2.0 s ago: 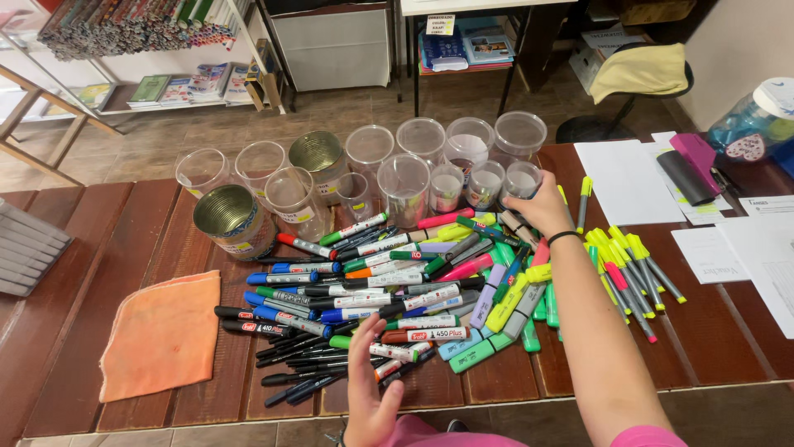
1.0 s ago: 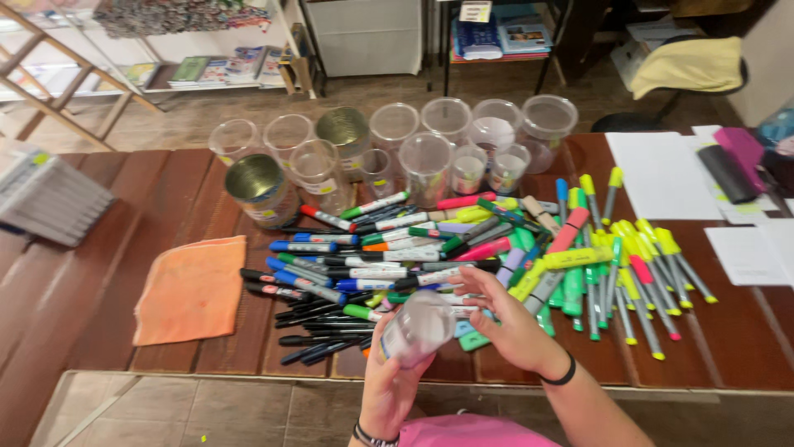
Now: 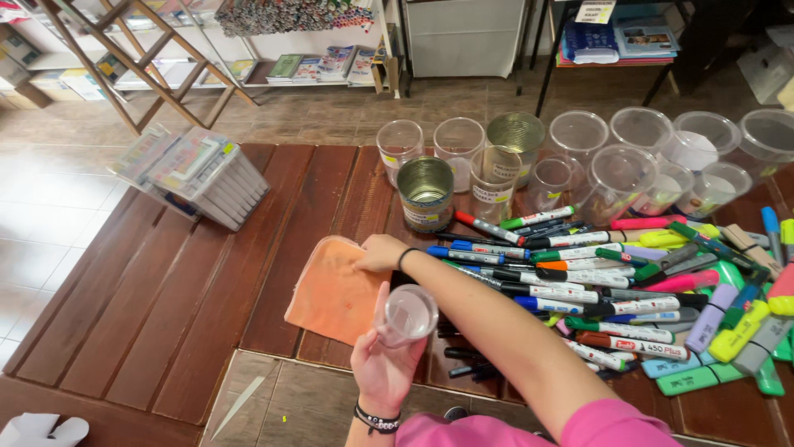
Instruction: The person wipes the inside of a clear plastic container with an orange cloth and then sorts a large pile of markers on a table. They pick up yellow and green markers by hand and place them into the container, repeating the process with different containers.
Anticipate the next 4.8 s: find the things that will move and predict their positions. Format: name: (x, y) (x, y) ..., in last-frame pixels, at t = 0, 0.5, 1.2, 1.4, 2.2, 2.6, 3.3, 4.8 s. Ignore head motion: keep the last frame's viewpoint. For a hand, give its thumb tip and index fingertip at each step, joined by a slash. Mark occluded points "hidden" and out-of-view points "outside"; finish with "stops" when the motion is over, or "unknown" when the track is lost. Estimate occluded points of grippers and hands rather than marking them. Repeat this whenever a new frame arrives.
clear plastic container with white and blue label: (402, 323) (472, 324) (567, 342) (557, 328) (589, 395) (619, 345) (581, 346) (473, 340)
clear plastic container lid: (411, 310) (511, 328) (601, 351) (609, 351) (635, 350) (649, 350) hidden (494, 319)
orange cloth: (337, 291) (617, 323) (659, 356) (652, 393) (622, 370) (650, 314) (607, 333) (395, 293)
left hand: (377, 331)/(383, 288) (462, 339)/(454, 288) (566, 339)/(556, 313) (555, 328)/(542, 306) (618, 446)/(611, 376) (633, 385)/(587, 339) (594, 354)/(602, 335) (485, 361)/(467, 319)
right hand: (352, 266)/(366, 263) (559, 319)/(598, 272) (607, 335)/(584, 312) (609, 375)/(595, 344) (608, 371)/(589, 344) (573, 361)/(552, 339) (644, 394)/(611, 379) (514, 335)/(496, 277)

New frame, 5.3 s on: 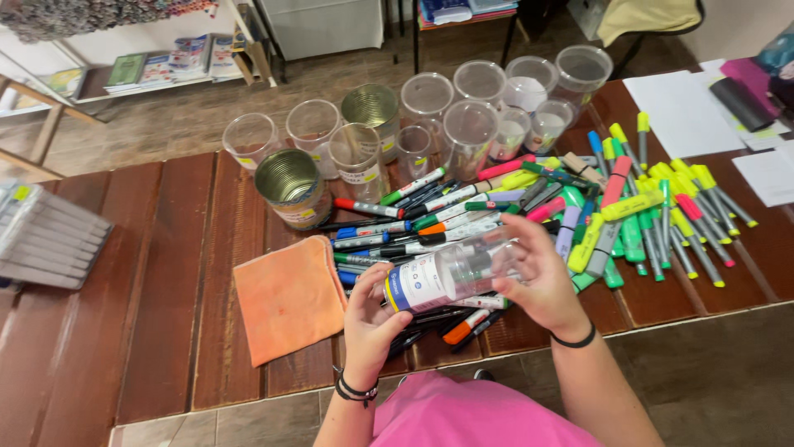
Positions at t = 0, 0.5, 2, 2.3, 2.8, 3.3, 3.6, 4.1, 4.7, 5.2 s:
clear plastic container with white and blue label: (424, 281) (449, 283) (645, 220) (653, 218) (662, 230) (658, 223) (669, 218) (670, 225) (657, 232) (663, 234)
clear plastic container lid: (489, 260) (660, 256) (670, 303) stops
grey highlighter with yellow cap: hidden hidden (696, 177) (728, 157) (708, 207) (784, 174) outside (672, 195) (658, 201) (665, 204)
left hand: (409, 313)/(386, 275) (437, 320)/(443, 269) (684, 238)/(634, 195) (681, 236)/(638, 186) (686, 247)/(651, 197) (701, 220)/(646, 180) (690, 238)/(658, 186) (703, 242)/(652, 192) (690, 248)/(639, 200) (697, 252)/(647, 204)
right hand: (495, 282)/(505, 222) (659, 278)/(722, 242) (690, 177)/(696, 165) (723, 169)/(733, 151) (711, 174)/(720, 170) (723, 184)/(693, 177) outside (756, 148)/(712, 137) (713, 203)/(721, 183) (709, 188)/(718, 167)

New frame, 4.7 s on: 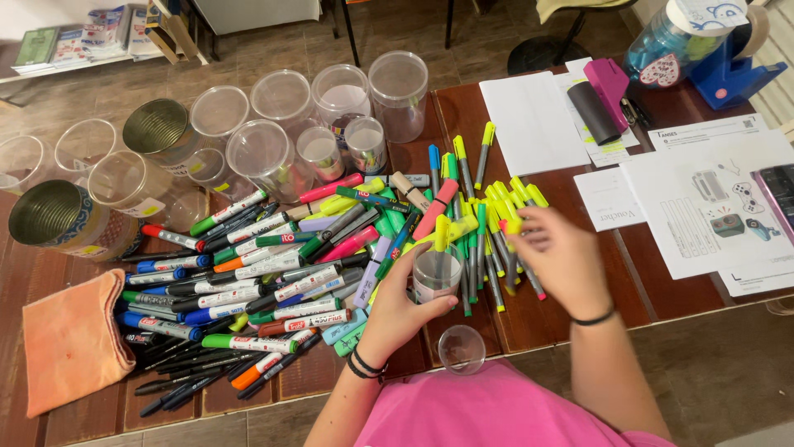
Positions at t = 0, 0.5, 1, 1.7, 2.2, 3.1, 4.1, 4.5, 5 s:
grey highlighter with yellow cap: (514, 236) (463, 249) (446, 248) (457, 250) hidden hidden hidden hidden hidden
pair of grey highlighters with yellow caps: hidden (548, 216) (548, 216) (552, 220) (457, 252) hidden hidden hidden hidden
grey highlighter with yellow cap: hidden hidden hidden (532, 207) (532, 207) (536, 224) (459, 262) (460, 258) hidden
grey highlighter with yellow cap: hidden hidden hidden hidden hidden hidden (529, 217) (556, 177) (446, 254)
right hand: (515, 239)/(524, 217) (473, 236)/(475, 215) (556, 185)/(553, 170) (567, 220)/(608, 193) (488, 240)/(488, 216) (542, 229)/(585, 187) (520, 203)/(517, 182) (572, 178)/(597, 157) (452, 248)/(451, 228)

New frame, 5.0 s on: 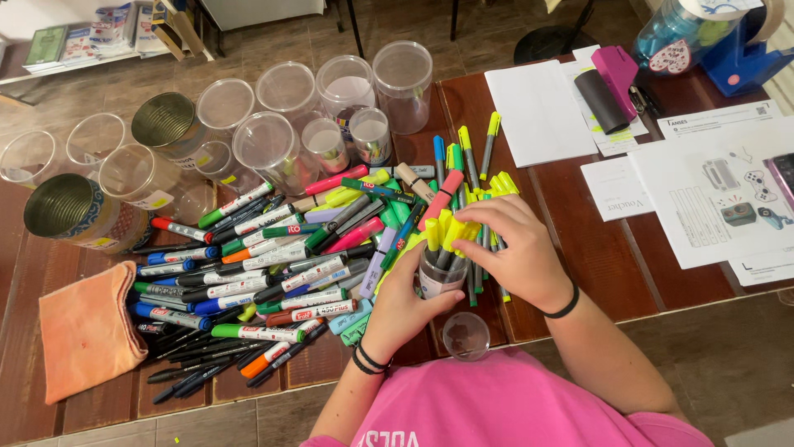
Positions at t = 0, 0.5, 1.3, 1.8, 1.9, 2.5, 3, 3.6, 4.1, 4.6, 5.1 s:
grey highlighter with yellow cap: hidden (513, 189) (509, 183) (567, 162) (595, 171) (549, 216) (531, 211) (488, 234) (454, 249) hidden hidden
grey highlighter with yellow cap: hidden hidden hidden (527, 208) (527, 208) (527, 208) (527, 208) (527, 208) (527, 208) (527, 208) (547, 181)
left hand: (466, 294)/(432, 238) (460, 300)/(427, 245) (460, 309)/(430, 252) (459, 307)/(427, 250) (460, 306)/(426, 251) (460, 306)/(427, 251) (465, 307)/(441, 250) (462, 306)/(433, 251) (469, 304)/(439, 250) (465, 301)/(432, 249) (461, 299)/(430, 249)
right hand: (458, 236)/(456, 215) (512, 185)/(513, 178) (498, 177)/(504, 167) (577, 146)/(602, 115) (614, 160)/(652, 133) (574, 212)/(614, 193) (560, 212)/(603, 196) (501, 233)/(535, 209) (447, 241)/(447, 220) (519, 179)/(518, 163) (564, 173)/(583, 149)

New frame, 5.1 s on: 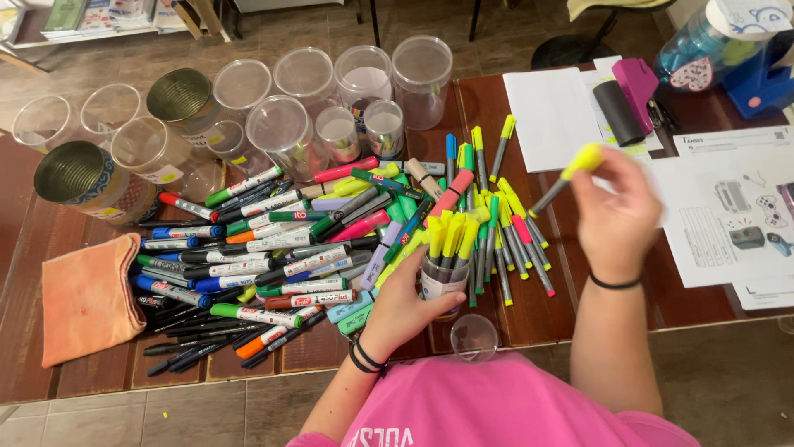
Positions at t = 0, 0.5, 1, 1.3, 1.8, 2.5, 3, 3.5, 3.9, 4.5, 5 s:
clear plastic container with white and blue label: (443, 284) (445, 288) (443, 288) (442, 290) (446, 293) (428, 290) (430, 286) (438, 287) (434, 294) (416, 302) (418, 298)
grey highlighter with yellow cap: (563, 181) (476, 243) (464, 257) hidden hidden hidden hidden hidden hidden hidden hidden
grey highlighter with yellow cap: hidden hidden (520, 201) (532, 216) (476, 234) hidden hidden hidden hidden hidden hidden
grey highlighter with yellow cap: (502, 148) (502, 148) (502, 148) (502, 148) (502, 148) (499, 147) (510, 127) (426, 227) (426, 244) hidden hidden
grey highlighter with yellow cap: (480, 156) (480, 156) (480, 156) (480, 156) (480, 156) (480, 156) (480, 156) (480, 156) (480, 156) (478, 154) (504, 120)
left hand: (463, 298)/(434, 246) (471, 296)/(438, 242) (467, 298)/(435, 246) (467, 300)/(435, 248) (469, 301)/(437, 250) (452, 298)/(421, 251) (446, 295)/(428, 253) (458, 295)/(428, 248) (456, 306)/(426, 257) (433, 309)/(413, 260) (439, 305)/(413, 259)
right hand: (575, 179)/(597, 156) (474, 238)/(492, 204) (510, 193)/(512, 180) (521, 185)/(526, 173) (498, 212)/(510, 194) (504, 128)/(516, 121) (504, 131)/(538, 75) (429, 238)/(433, 187) (423, 233)/(421, 214) (469, 134)/(474, 126) (511, 115)/(533, 68)

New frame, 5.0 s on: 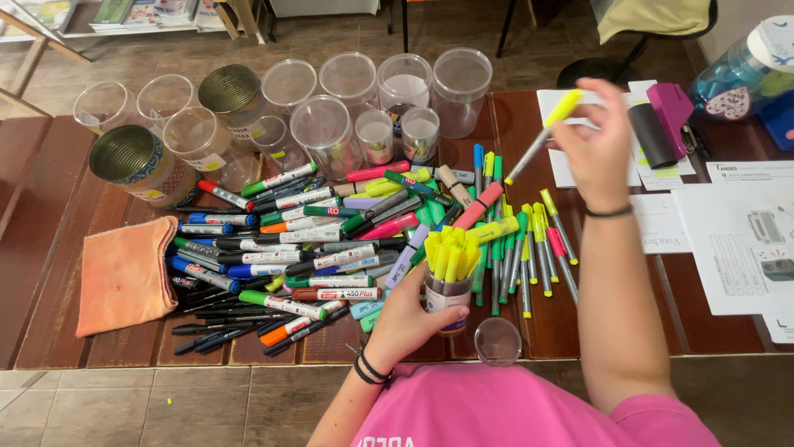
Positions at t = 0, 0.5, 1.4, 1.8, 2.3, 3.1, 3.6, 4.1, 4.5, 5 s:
clear plastic container with white and blue label: (447, 302) (462, 301) (463, 298) (469, 292) (445, 286) (464, 298) (451, 297) (450, 293) (458, 292) (463, 294)
grey highlighter with yellow cap: (543, 135) (493, 237) hidden hidden hidden hidden hidden hidden hidden hidden
grey highlighter with yellow cap: (558, 226) (558, 226) (558, 226) (581, 203) (617, 174) (551, 206) (466, 243) hidden hidden hidden
grey highlighter with yellow cap: hidden hidden (555, 238) (555, 238) (555, 238) (555, 238) (555, 238) (543, 241) (545, 238) (560, 217)
left hand: (469, 310)/(443, 264) (480, 307)/(458, 271) (473, 305)/(461, 273) (478, 298)/(464, 257) (427, 265)/(465, 259) (484, 296)/(469, 255) (466, 294)/(454, 257) (468, 292)/(454, 256) (478, 289)/(462, 251) (482, 290)/(463, 252)
right hand: (552, 131)/(579, 87) (499, 236)/(522, 192) (577, 180)/(577, 160) (559, 193)/(569, 176) (584, 201)/(614, 170) (503, 202)/(515, 168) (528, 173)/(521, 157) (530, 225)/(544, 215) (527, 228)/(541, 214) (596, 186)/(609, 167)

